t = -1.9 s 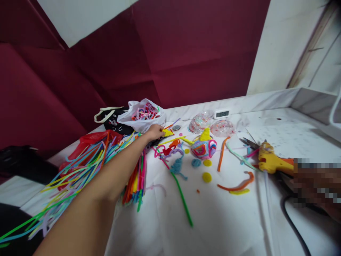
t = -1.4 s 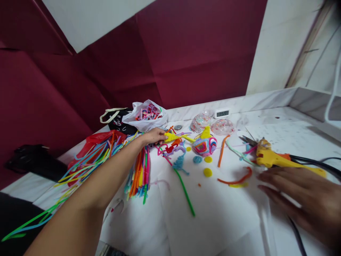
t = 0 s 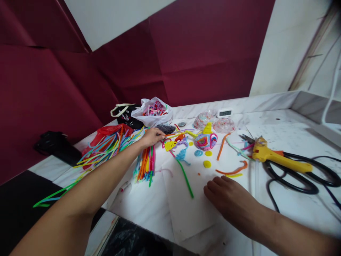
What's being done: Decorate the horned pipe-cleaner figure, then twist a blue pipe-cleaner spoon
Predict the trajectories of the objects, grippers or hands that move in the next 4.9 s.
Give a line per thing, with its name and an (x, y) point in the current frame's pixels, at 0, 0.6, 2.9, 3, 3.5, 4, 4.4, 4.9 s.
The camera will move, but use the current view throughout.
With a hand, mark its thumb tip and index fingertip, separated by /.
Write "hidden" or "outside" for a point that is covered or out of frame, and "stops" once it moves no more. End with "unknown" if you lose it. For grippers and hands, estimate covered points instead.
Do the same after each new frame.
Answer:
light blue pipe cleaner: hidden hidden (108, 154) (108, 155) (109, 125) (124, 135) (136, 133) (159, 154)
loose bunch of long multicolored pipe cleaners: (104, 153) (104, 153) (100, 166) (98, 167) (99, 163) (100, 165) (107, 165) (103, 161)
left hand: (165, 137)/(166, 138) (183, 155)/(179, 155) (92, 153)/(96, 153) (92, 151)/(96, 150) (104, 113)/(103, 112) (116, 122)/(115, 123) (137, 134)/(140, 131) (159, 155)/(156, 157)
right hand: (214, 194)/(211, 199) (213, 197)/(211, 201) (216, 200)/(211, 204) (216, 199)/(211, 204) (215, 198)/(211, 203) (214, 200)/(211, 204) (198, 188)/(189, 183) (160, 156)/(160, 159)

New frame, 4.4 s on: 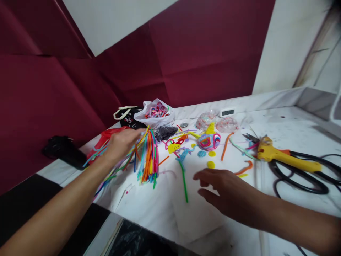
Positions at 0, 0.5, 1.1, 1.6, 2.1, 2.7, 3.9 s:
light blue pipe cleaner: (140, 135) (162, 156) (156, 149) (193, 135) (211, 122) (229, 123) (236, 123)
loose bunch of long multicolored pipe cleaners: (113, 167) (109, 163) (111, 156) (112, 156) (123, 160) (115, 155) (115, 155)
left hand: (140, 136)/(143, 133) (163, 157)/(159, 159) (147, 148)/(152, 149) (142, 141)/(142, 146) (137, 127)/(137, 128) (221, 124)/(228, 120) (232, 125)/(232, 122)
right hand: (203, 189)/(193, 184) (164, 158)/(164, 161) (173, 154)/(171, 156) (215, 138)/(217, 142) (238, 128)/(243, 134) (247, 131)/(251, 138) (252, 124)/(247, 130)

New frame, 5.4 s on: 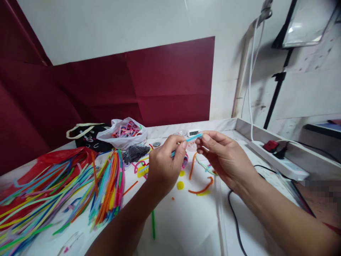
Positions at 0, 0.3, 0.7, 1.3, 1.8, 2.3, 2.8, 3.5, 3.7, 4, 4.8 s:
light blue pipe cleaner: (191, 139) (191, 143) (194, 147) (193, 145) (193, 141) (193, 141) (191, 145) (192, 148) (193, 146) (193, 144) (191, 145)
left hand: (184, 144)/(186, 145) (182, 145)/(184, 146) (187, 149)/(187, 150) (187, 146)/(187, 150) (187, 145)/(188, 150) (187, 146)/(188, 149) (184, 147)/(184, 151) (186, 149)/(187, 153) (187, 148)/(188, 151) (189, 147)/(189, 151) (184, 147)/(185, 150)
right hand: (202, 136)/(200, 137) (202, 143)/(198, 139) (203, 149)/(202, 152) (204, 149)/(202, 152) (197, 144)/(200, 141) (195, 143)/(196, 141) (199, 148)/(195, 145) (199, 150)/(198, 154) (198, 148)/(198, 150) (196, 146)/(198, 145) (194, 149)/(192, 141)

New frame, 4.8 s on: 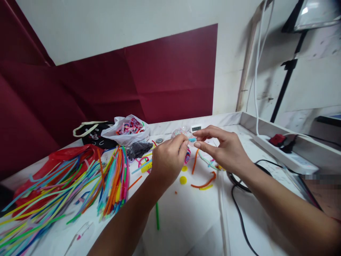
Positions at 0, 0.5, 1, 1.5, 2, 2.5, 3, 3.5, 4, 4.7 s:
right hand: (195, 144)/(194, 136) (196, 145)/(195, 147) (197, 142)/(197, 142) (195, 140)/(199, 139) (193, 142)/(193, 137) (195, 147)/(194, 150) (194, 145)/(195, 145) (192, 143)/(195, 141) (191, 145)/(191, 139) (197, 147)/(195, 150)

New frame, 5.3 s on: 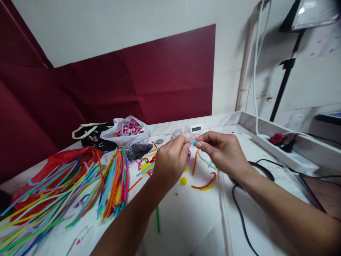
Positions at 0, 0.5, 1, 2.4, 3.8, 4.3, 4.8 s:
right hand: (196, 143)/(195, 145) (192, 143)/(195, 143) (193, 143)/(191, 139) (190, 144)/(193, 144) (194, 148)/(196, 152) (193, 148)/(194, 152) (190, 146)/(193, 147)

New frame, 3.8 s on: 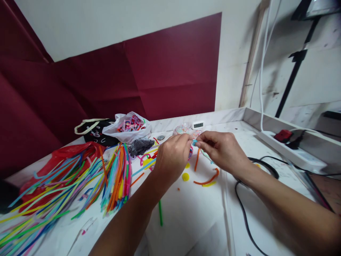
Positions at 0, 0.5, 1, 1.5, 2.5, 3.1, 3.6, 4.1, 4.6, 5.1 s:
right hand: (197, 143)/(199, 148) (196, 144)/(198, 147) (194, 141)/(196, 142) (193, 139)/(197, 140) (199, 143)/(199, 147) (197, 142)/(198, 142) (196, 137)/(199, 138) (195, 140)/(196, 139) (200, 141)/(198, 145) (199, 141)/(199, 145)

